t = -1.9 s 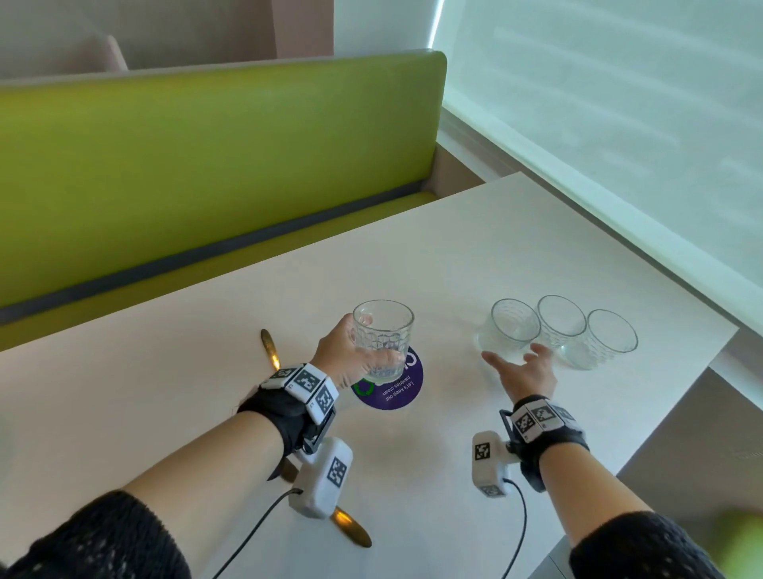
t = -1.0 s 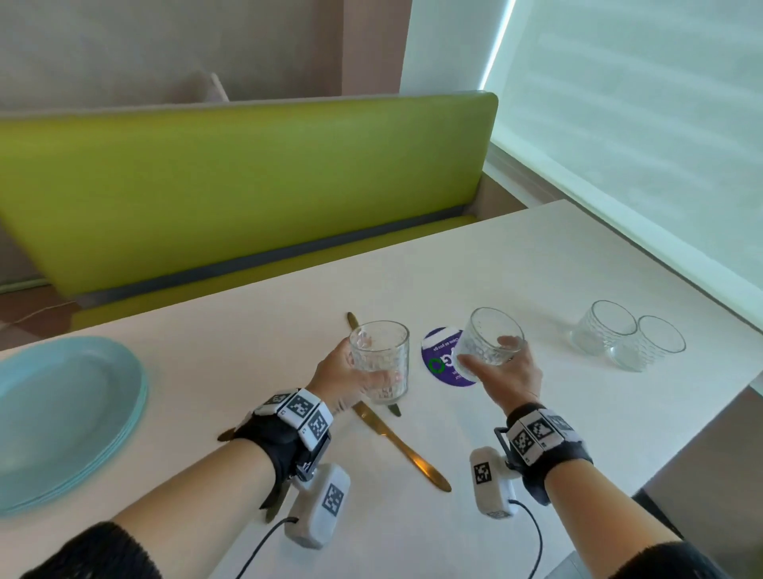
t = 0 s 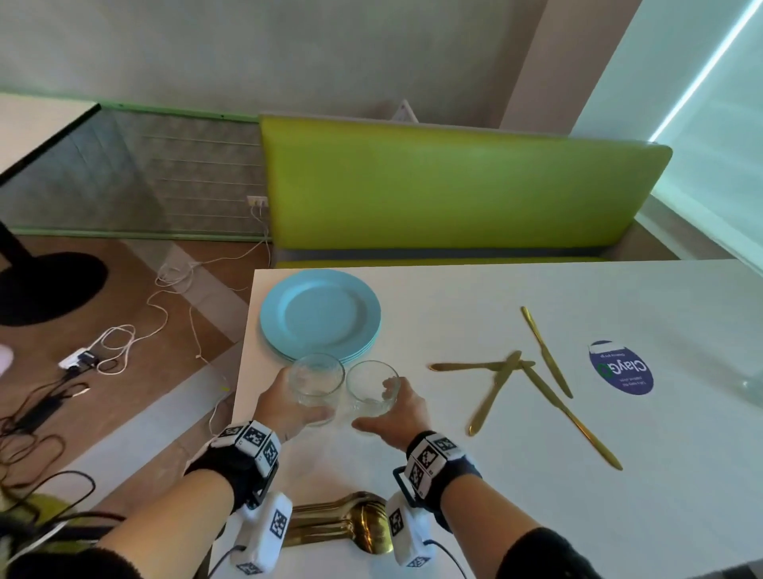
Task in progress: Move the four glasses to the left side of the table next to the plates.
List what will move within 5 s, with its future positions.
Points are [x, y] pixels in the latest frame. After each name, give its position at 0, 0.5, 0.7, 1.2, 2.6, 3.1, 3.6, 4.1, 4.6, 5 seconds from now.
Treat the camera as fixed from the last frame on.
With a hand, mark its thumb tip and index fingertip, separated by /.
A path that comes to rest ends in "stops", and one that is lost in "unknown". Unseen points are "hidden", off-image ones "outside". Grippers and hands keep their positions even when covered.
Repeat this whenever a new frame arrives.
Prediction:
clear textured glass: [316, 383] [304, 373] [304, 368] [303, 365] hidden hidden hidden hidden hidden hidden
clear textured glass: [372, 388] [360, 372] [359, 366] [357, 361] hidden hidden hidden hidden hidden hidden
clear textured glass: outside outside outside outside outside outside [730, 371] [682, 359] [649, 345] [643, 344]
left hand: [335, 416]/[306, 374] [329, 401]/[298, 360] [330, 395]/[298, 357] [333, 396]/[295, 358] [627, 324]/[610, 306] [620, 326]/[599, 310] [657, 350]/[627, 329] [726, 375]/[674, 346] [688, 360]/[633, 332] [680, 360]/[627, 330]
right hand: [353, 420]/[384, 386] [346, 400]/[375, 365] [343, 393]/[373, 359] [348, 391]/[375, 353] [757, 391]/outside [753, 374]/outside [707, 373]/[739, 379] [681, 380]/[680, 362] outside outside

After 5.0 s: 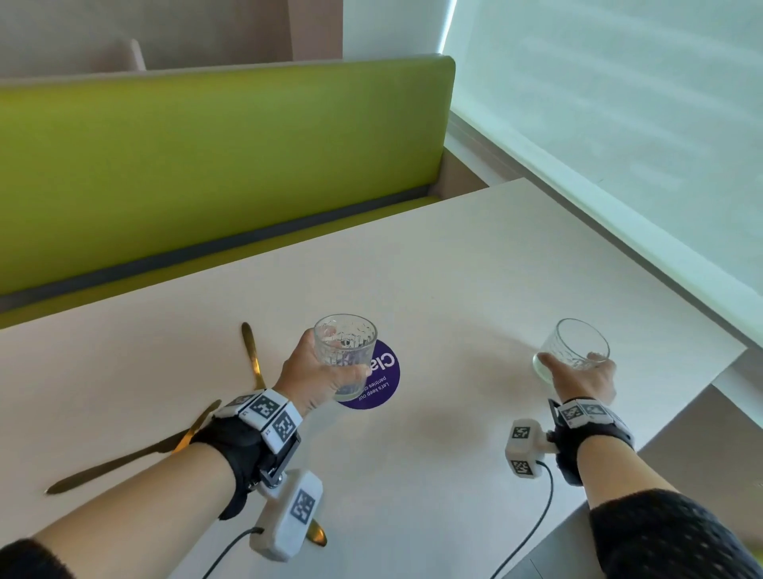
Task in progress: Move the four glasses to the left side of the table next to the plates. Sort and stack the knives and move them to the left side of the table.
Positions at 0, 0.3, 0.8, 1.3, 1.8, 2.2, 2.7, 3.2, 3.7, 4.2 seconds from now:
clear textured glass: [345, 355] [318, 367] outside outside outside outside outside stops
clear textured glass: [573, 351] [523, 350] [148, 558] outside outside outside outside stops
gold knife: [316, 532] [316, 532] [316, 532] [316, 532] [316, 532] [316, 532] [316, 532] [316, 532] [260, 464] [259, 461]
left hand: [373, 373]/[341, 331] [350, 387]/[321, 339] outside/[15, 532] outside outside outside outside outside [129, 509]/[139, 503] [143, 498]/[145, 492]
right hand: [544, 355]/[588, 357] [494, 354]/[539, 353] [130, 552]/[228, 486] outside outside outside outside outside/[117, 574] [258, 500]/[271, 483] [262, 487]/[271, 483]

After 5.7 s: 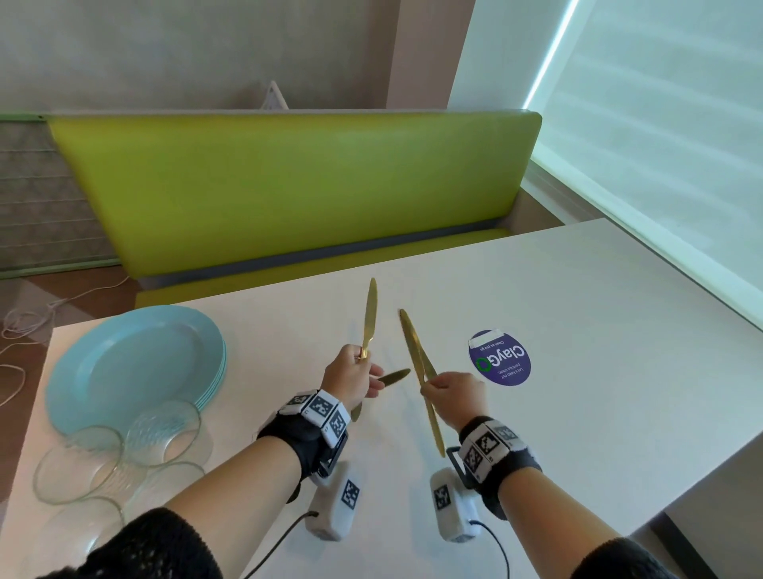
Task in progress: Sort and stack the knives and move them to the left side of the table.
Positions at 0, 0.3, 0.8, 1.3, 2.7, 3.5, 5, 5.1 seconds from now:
gold knife: [366, 343] [375, 349] [377, 358] [335, 342] [331, 360] [331, 352] hidden hidden
gold knife: [422, 380] [398, 354] [379, 362] [337, 341] [332, 360] [332, 351] hidden hidden
gold knife: [391, 377] [391, 377] [391, 377] [391, 377] [346, 342] [340, 310] hidden hidden
gold knife: [423, 353] [423, 353] [423, 353] [423, 353] [423, 353] [411, 330] hidden hidden
left hand: [367, 350]/[371, 353] [375, 360]/[387, 358] [376, 380]/[390, 368] [331, 364]/[345, 354] [334, 371]/[341, 366] [329, 368]/[341, 359] outside outside
right hand: [424, 388]/[425, 401] [400, 356]/[397, 363] [376, 359]/[376, 369] [358, 355]/[358, 367] [349, 366]/[349, 371] [412, 342]/[420, 347] outside outside

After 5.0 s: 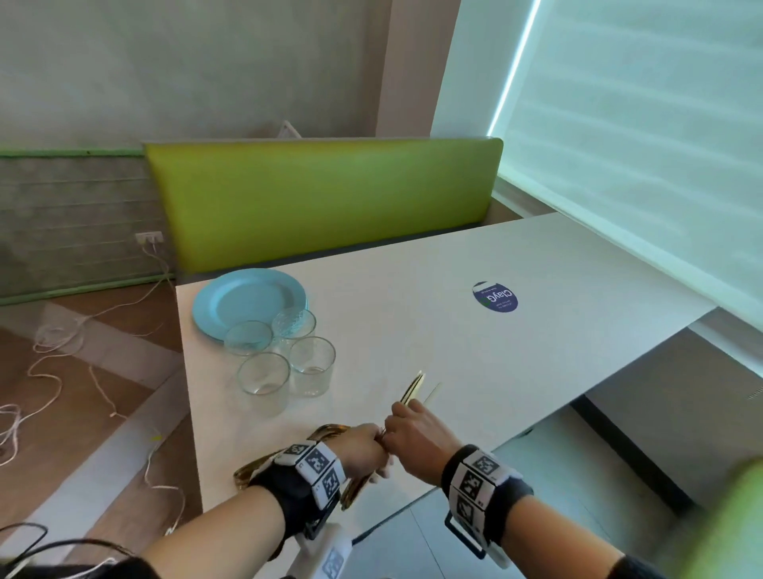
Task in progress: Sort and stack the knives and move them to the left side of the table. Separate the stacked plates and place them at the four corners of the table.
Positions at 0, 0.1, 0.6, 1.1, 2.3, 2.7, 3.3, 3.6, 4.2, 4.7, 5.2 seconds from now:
bunch of gold knives: [387, 432] [381, 450] [350, 487] [340, 471] stops
light blue plate: [249, 302] [249, 302] [249, 302] [249, 302] [249, 302] [249, 302] [255, 276] [284, 228] [422, 254] [516, 306] [487, 365]
light blue plate: hidden hidden hidden hidden hidden hidden hidden hidden [407, 315] [394, 280] [357, 278]
left hand: [381, 454]/[392, 456] [372, 476]/[383, 479] [316, 498]/[333, 473] [289, 488]/[300, 480] [238, 274]/[226, 269] [205, 326]/[193, 322] [211, 289]/[204, 277] [235, 232]/[222, 223] [357, 228]/[363, 247] [359, 248]/[348, 265] [312, 252]/[304, 267]
right hand: [408, 484]/[408, 474] [403, 504]/[400, 495] [388, 524]/[395, 506] [400, 506]/[405, 498] [335, 299]/[341, 298] [303, 303]/[315, 293] [302, 286]/[308, 267] [339, 244]/[338, 226] [487, 278]/[481, 271] [561, 333]/[557, 324] [519, 394]/[515, 387]

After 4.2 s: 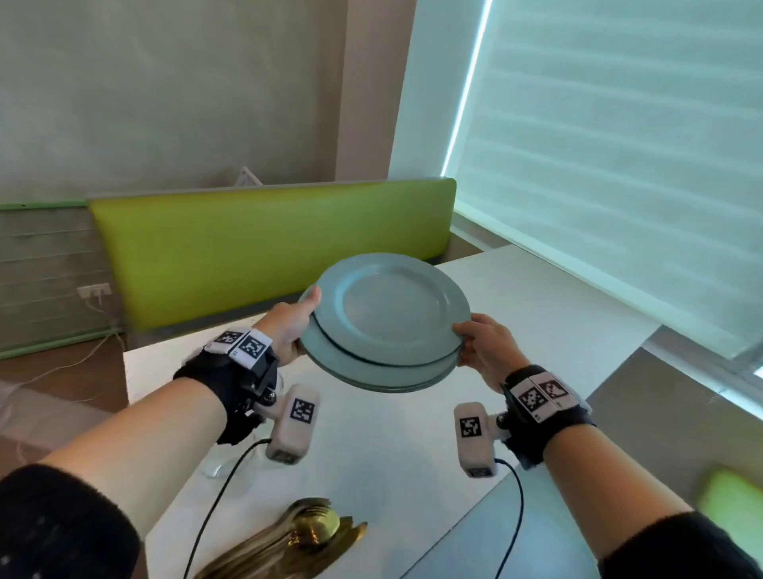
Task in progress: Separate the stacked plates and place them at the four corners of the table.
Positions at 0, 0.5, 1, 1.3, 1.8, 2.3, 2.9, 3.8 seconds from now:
light blue plate: [390, 308] [484, 349] [462, 410] [454, 420] [447, 423] [430, 434] stops
light blue plate: [379, 372] [361, 334] [323, 333] [322, 339] [323, 343] [404, 337] [480, 305] [540, 365]
left hand: [321, 287]/[329, 304] [324, 305]/[315, 321] [275, 312]/[268, 326] [273, 318]/[265, 330] [274, 318]/[268, 330] [355, 303]/[358, 317] [429, 274]/[436, 291] [392, 281]/[385, 295]
right hand: [455, 330]/[449, 322] [531, 376]/[526, 365] [497, 439]/[493, 431] [478, 457]/[479, 458] [463, 475]/[463, 473] [482, 345]/[473, 361] [536, 305]/[534, 307] [578, 381]/[573, 389]

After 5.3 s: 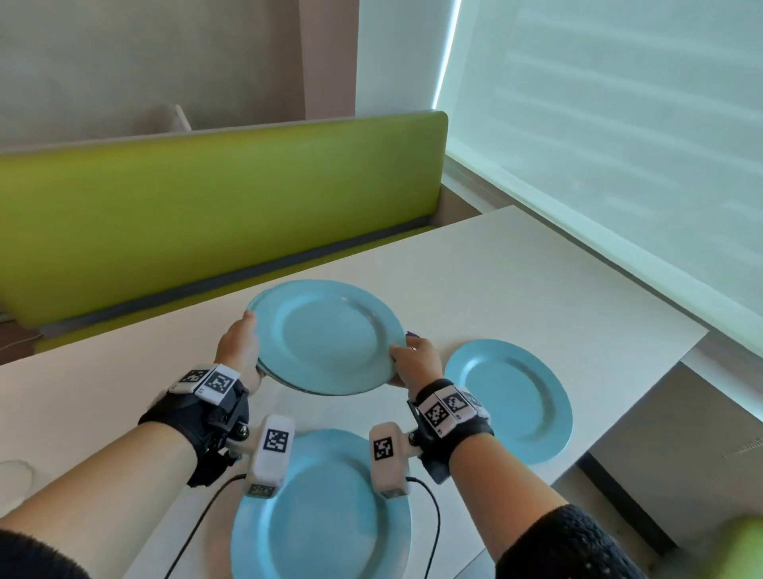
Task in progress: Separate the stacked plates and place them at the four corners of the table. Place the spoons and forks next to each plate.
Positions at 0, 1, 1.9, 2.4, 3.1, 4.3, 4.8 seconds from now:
light blue plate: [327, 335] [259, 349] [245, 343] stops
light blue plate: hidden [100, 319] [161, 313] [327, 304] [395, 296] [388, 289] [388, 289]
left hand: [249, 311]/[257, 321] outside/[16, 336] [71, 313]/[88, 316] [242, 301]/[244, 306] [266, 309]/[265, 313] [268, 349]/[268, 355] [176, 570]/outside
right hand: [394, 354]/[386, 348] [288, 369]/[290, 362] [268, 336]/[270, 348] [371, 327]/[370, 324] [416, 314]/[419, 323] [422, 344]/[418, 341] [357, 536]/[349, 541]

